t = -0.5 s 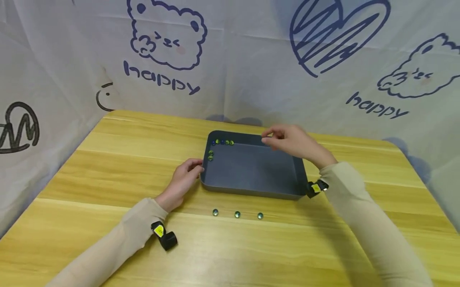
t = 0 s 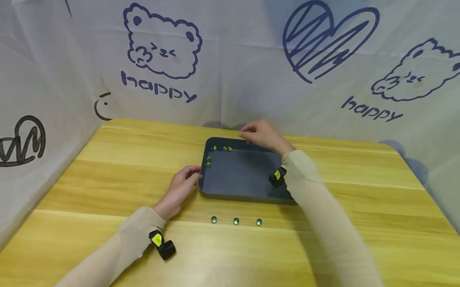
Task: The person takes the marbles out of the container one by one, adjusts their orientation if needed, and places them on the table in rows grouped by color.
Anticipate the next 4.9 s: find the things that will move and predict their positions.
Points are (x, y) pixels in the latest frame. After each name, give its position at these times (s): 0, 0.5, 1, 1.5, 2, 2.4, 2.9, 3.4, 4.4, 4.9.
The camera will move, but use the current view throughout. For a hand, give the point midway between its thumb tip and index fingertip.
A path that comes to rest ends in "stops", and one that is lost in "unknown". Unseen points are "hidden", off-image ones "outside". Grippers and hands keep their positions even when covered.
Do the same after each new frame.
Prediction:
dark blue glass marble: (221, 148) (221, 148) (220, 149) (217, 149) (222, 147) (231, 139) (233, 140) (240, 154) (262, 187) (265, 195)
right hand: (236, 136) (221, 146) (221, 151) (217, 152) (223, 148) (230, 140) (231, 142) (239, 156) (257, 187) (261, 194)

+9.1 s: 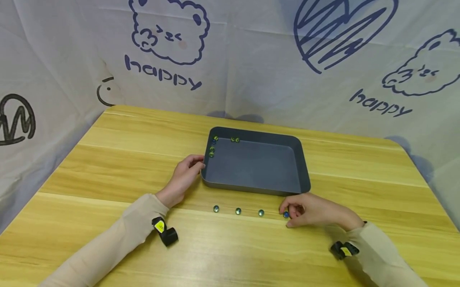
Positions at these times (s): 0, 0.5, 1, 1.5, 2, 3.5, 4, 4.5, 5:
right hand: (279, 215) (280, 217) (282, 209) (277, 214) (278, 215) (240, 134) (221, 137) (214, 144) (216, 143)

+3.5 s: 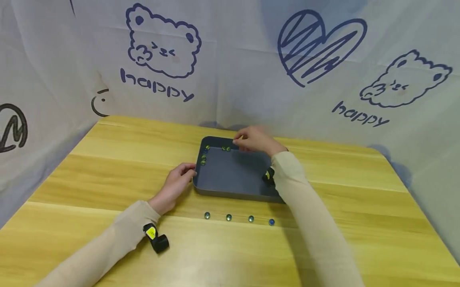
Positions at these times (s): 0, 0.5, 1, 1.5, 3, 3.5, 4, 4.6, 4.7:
light blue glass marble: (206, 152) (206, 152) (206, 152) (206, 152) (205, 153) (224, 141) (232, 147) (247, 181) (250, 184)
right hand: (231, 142) (213, 145) (206, 152) (208, 151) (204, 152) (221, 142) (230, 150) (244, 182) (247, 185)

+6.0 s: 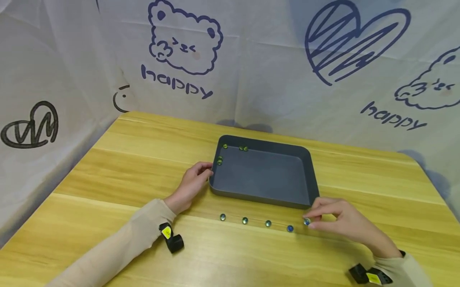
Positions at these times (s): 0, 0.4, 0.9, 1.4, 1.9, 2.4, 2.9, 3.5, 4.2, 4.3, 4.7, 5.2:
light blue glass marble: (306, 222) (313, 229) (315, 231) stops
right hand: (301, 218) (308, 224) (309, 227) (310, 229) (310, 229) (311, 228) (310, 228) (309, 227) (309, 226) (309, 226) (312, 226) (315, 219)

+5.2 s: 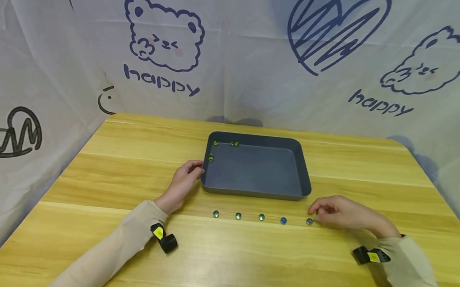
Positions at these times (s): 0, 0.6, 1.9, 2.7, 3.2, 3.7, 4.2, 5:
yellow-green glass marble: (211, 159) (211, 159) (211, 159) (211, 159) (210, 162) (211, 164) (215, 149) (251, 172)
right hand: (306, 211) (311, 204) (249, 143) (218, 155) (212, 161) (210, 163) (215, 150) (248, 173)

